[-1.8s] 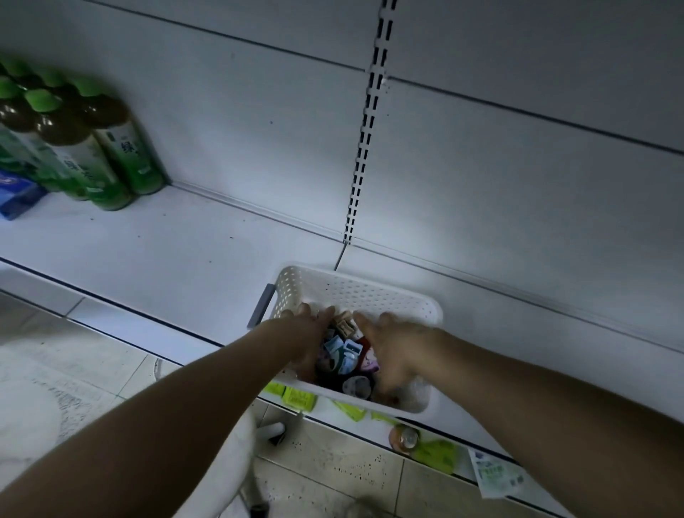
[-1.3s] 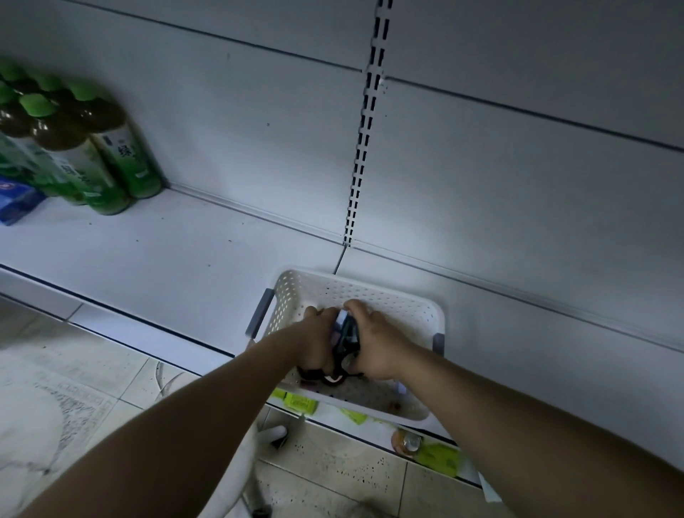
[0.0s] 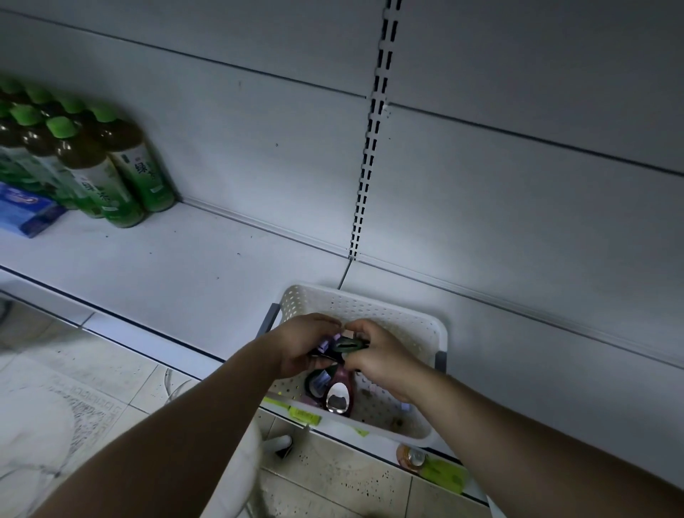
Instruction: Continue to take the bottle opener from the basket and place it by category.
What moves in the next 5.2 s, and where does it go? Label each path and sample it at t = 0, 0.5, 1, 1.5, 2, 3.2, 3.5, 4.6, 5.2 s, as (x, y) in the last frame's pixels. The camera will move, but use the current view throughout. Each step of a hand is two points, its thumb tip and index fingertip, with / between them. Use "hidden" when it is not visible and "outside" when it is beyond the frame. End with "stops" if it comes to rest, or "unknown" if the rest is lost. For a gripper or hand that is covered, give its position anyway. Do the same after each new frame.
green bottle opener: (351, 344) (351, 328) (368, 315) (649, 388) hidden hidden hidden hidden hidden
black bottle opener: hidden (341, 336) (350, 338) (558, 463) hidden hidden hidden hidden hidden
pink pencil sharpener: hidden (323, 313) (305, 304) (512, 340) hidden hidden hidden hidden hidden
left hand: (339, 336)/(347, 329) (335, 318)/(337, 322) (315, 306)/(316, 313) (521, 329)/(505, 334) unknown
right hand: (342, 360)/(339, 328) (336, 338)/(342, 316) (362, 332)/(368, 311) (590, 448)/(677, 409) unknown

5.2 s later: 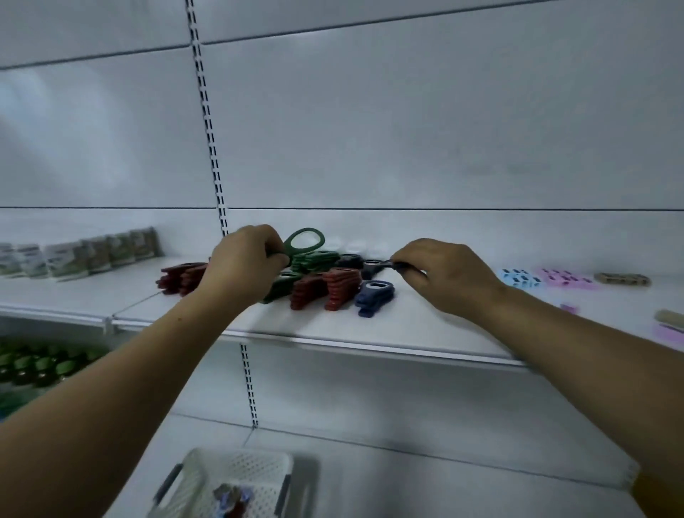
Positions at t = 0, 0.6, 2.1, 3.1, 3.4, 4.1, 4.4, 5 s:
green bottle opener: (299, 244) (315, 233) (316, 253) stops
black bottle opener: (387, 264) (366, 258) hidden hidden hidden hidden hidden hidden
pink pencil sharpener: hidden hidden hidden hidden hidden hidden (629, 321) (615, 322)
left hand: (283, 251)/(281, 251) (307, 238)/(305, 237) (298, 247)/(307, 247) (307, 265)/(311, 250) (306, 254)/(306, 237) (541, 322)/(529, 278) (552, 314)/(545, 311) (578, 306)/(575, 308)
right hand: (404, 270)/(396, 266) (375, 252)/(371, 251) (334, 247)/(319, 242) (333, 247)/(314, 247) (329, 243)/(331, 234) (627, 314)/(627, 289) (617, 326)/(598, 309) (610, 324)/(593, 314)

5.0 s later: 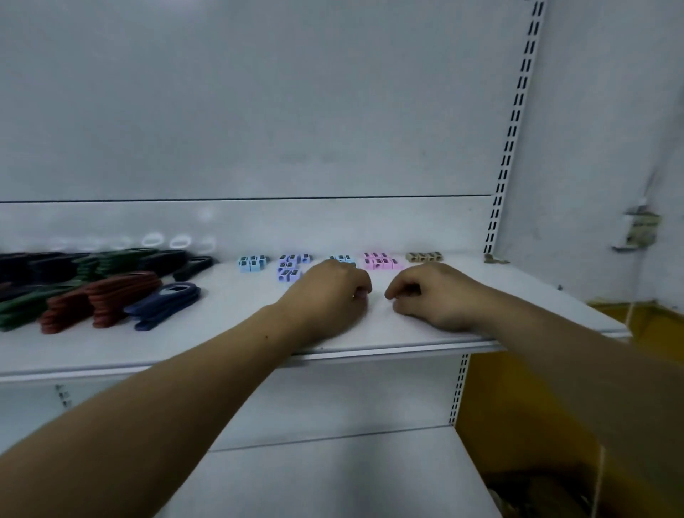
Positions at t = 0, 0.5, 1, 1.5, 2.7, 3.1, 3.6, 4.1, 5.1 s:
pink pencil sharpener: (352, 305) (352, 305) (352, 305) (352, 305) (352, 305) (352, 305) (352, 305) (355, 322) (389, 284)
pink pencil sharpener: (397, 299) (390, 301) (372, 303) hidden (379, 308) (379, 308) (379, 308) hidden hidden
pink pencil sharpener: hidden hidden (311, 297) (330, 302) (361, 310) (361, 310) (361, 310) hidden hidden
light blue pencil sharpener: hidden (331, 294) (331, 294) hidden hidden (362, 271) (388, 291) hidden hidden
left hand: (364, 290)/(366, 291) (328, 291)/(329, 270) (316, 296)/(314, 292) (329, 295)/(342, 297) (300, 302)/(294, 299) (301, 298)/(298, 293) (277, 286)/(299, 271) (311, 306)/(324, 298) (372, 298)/(379, 287)
right hand: (390, 302)/(381, 294) (390, 303)/(377, 292) (367, 308)/(351, 288) (354, 309)/(349, 285) (321, 291)/(318, 292) (358, 275)/(349, 268) (382, 289)/(372, 278) (346, 320)/(332, 316) (386, 280)/(370, 270)

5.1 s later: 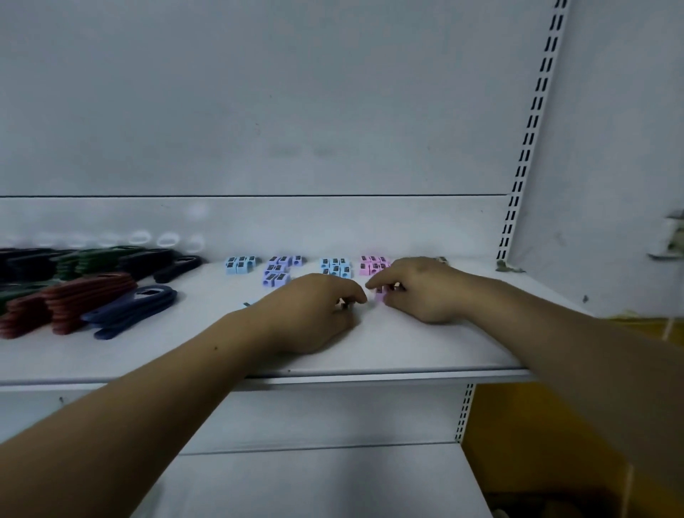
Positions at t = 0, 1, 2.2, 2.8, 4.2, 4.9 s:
brown pencil sharpener: hidden hidden (368, 307) (366, 307) (351, 309) hidden
brown pencil sharpener: hidden hidden hidden (274, 314) (281, 309) (300, 302)
left hand: (357, 310)/(368, 297) (363, 295)/(357, 280) (317, 318)/(323, 275) (274, 309)/(286, 305) (282, 304)/(284, 304) (261, 307)/(277, 294)
right hand: (377, 288)/(361, 277) (427, 285)/(423, 263) (367, 307)/(355, 288) (356, 313)/(353, 295) (347, 311)/(346, 302) (300, 284)/(302, 303)

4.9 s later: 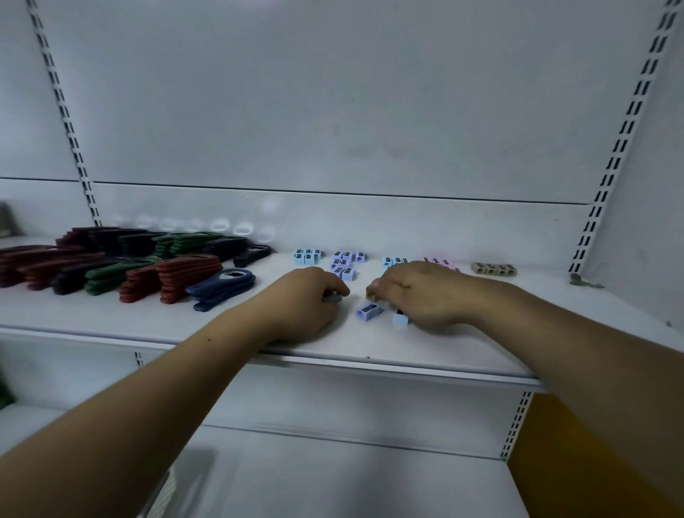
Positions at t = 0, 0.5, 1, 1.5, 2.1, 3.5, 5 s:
light blue pencil sharpener: (333, 298) (352, 293) (347, 307) (337, 306) (350, 306) (319, 302) (291, 257)
brown pencil sharpener: (373, 296) (435, 289) (491, 282) stops
left hand: (336, 297)/(349, 287) (350, 297)/(363, 280) (345, 306)/(353, 295) (334, 305)/(338, 301) (348, 310)/(363, 291) (311, 327)/(311, 298) (286, 328)/(293, 295)
right hand: (374, 279)/(372, 298) (488, 289)/(481, 297) (387, 315)/(380, 296) (362, 295)/(359, 291) (375, 317)/(368, 298) (330, 296)/(311, 290) (276, 268)/(297, 249)

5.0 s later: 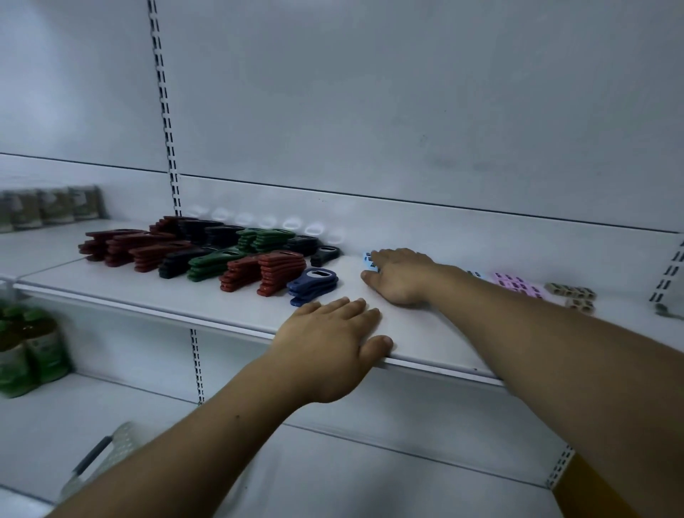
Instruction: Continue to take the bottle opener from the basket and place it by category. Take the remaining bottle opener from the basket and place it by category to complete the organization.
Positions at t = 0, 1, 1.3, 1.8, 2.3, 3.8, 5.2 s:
red bottle opener: hidden (155, 495) (155, 495) (155, 495) (155, 495) (167, 473) (160, 471)
green bottle opener: hidden hidden hidden (104, 499) hidden (156, 494) (151, 487)
handful of pencil sharpeners: hidden hidden hidden (142, 475) (142, 475) (139, 456) (127, 466)
left hand: (389, 332)/(386, 299) outside outside (84, 503)/(99, 480) outside/(153, 472) (135, 485)/(137, 485) (141, 459)/(138, 468)
right hand: (358, 271)/(372, 254) outside/(404, 503) outside/(279, 488) (145, 497)/(172, 457) (173, 508)/(155, 459) (187, 467)/(182, 462) (160, 488)/(169, 463)

